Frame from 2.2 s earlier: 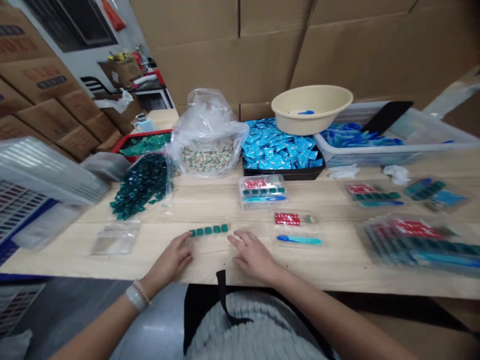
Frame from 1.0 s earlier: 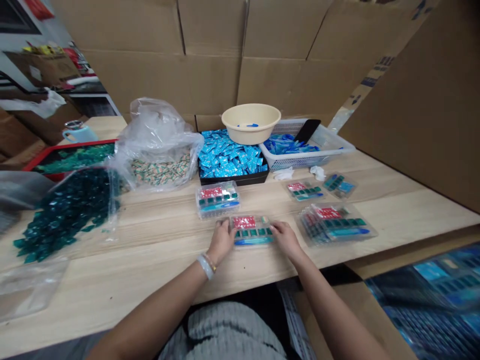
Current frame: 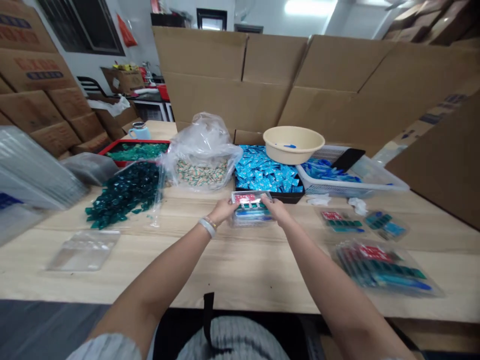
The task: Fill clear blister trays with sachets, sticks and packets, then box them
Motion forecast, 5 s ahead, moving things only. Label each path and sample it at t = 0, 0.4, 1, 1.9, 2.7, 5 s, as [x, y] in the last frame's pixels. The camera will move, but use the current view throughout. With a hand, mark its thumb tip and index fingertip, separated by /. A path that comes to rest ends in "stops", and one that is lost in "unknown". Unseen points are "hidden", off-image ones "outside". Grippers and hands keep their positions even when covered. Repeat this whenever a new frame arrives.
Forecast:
short stack of filled blister trays: [251, 212] [255, 212] [261, 212] [258, 212] [257, 212] [255, 205]
large stack of filled blister trays: [383, 267] [383, 267] [383, 267] [383, 267] [383, 267] [372, 272]
left hand: [241, 201]/[240, 204] [235, 200]/[242, 208] [230, 223]/[234, 217] [253, 233]/[245, 214] [257, 227]/[247, 212] [368, 280]/[344, 264]
right hand: [262, 195]/[264, 201] [264, 199]/[263, 208] [267, 200]/[267, 209] [275, 204]/[271, 209] [276, 203]/[271, 208] [399, 266]/[376, 267]

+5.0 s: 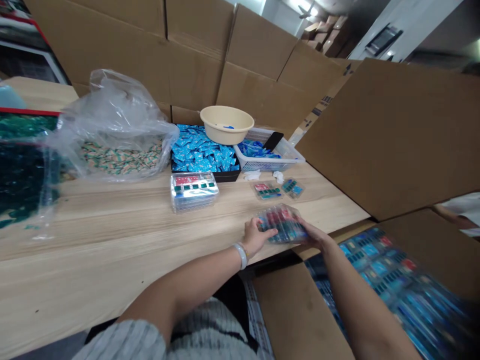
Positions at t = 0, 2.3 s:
large stack of filled blister trays: [283, 225] [255, 225]
left hand: [277, 231]/[265, 224] [253, 212]/[242, 204]
right hand: [295, 216]/[285, 221] [276, 208]/[270, 207]

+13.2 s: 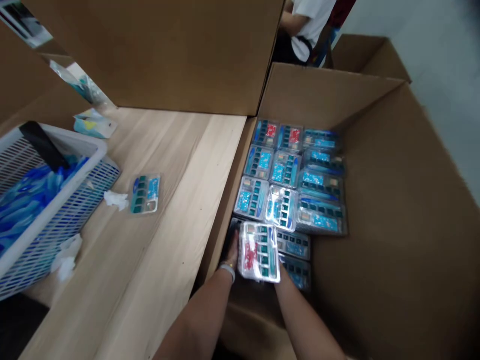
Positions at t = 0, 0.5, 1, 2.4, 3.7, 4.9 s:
large stack of filled blister trays: [259, 252] [255, 255] [247, 247] [245, 248] [245, 244] hidden
left hand: [238, 232]/[258, 237] [243, 249]/[239, 235] [238, 264]/[244, 252] [235, 265]/[247, 244] [235, 263]/[248, 248] unknown

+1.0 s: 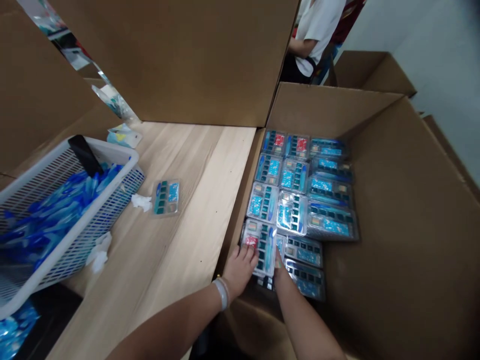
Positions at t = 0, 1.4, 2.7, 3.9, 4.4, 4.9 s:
large stack of filled blister trays: [259, 248] [258, 247] [258, 244] hidden hidden [264, 270]
right hand: [271, 237]/[262, 236] [265, 268]/[266, 268] [263, 268]/[265, 271] unknown

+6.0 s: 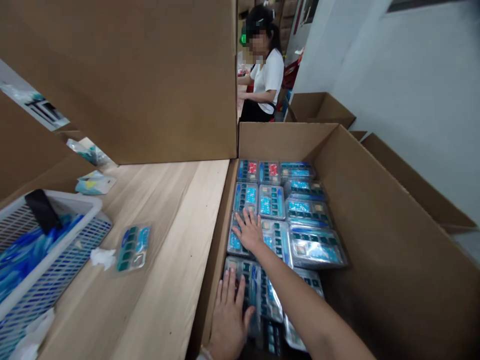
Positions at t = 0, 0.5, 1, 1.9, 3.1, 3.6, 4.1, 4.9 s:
large stack of filled blister trays: [243, 292] [245, 294] [245, 299] [233, 313] [241, 313] [240, 290] [242, 286] [247, 305]
blister tray with blue packet: [134, 248] [134, 248] [134, 248] [135, 248] hidden [128, 346] stops
left hand: [246, 305]/[246, 278] [246, 309]/[246, 279] [243, 314]/[243, 283] [146, 271]/[135, 262] unknown
right hand: [233, 228]/[237, 214] [235, 209]/[241, 200] [238, 210]/[242, 201] [235, 282]/[235, 268] outside/[214, 348] [245, 293]/[260, 275] [244, 291]/[258, 273] outside

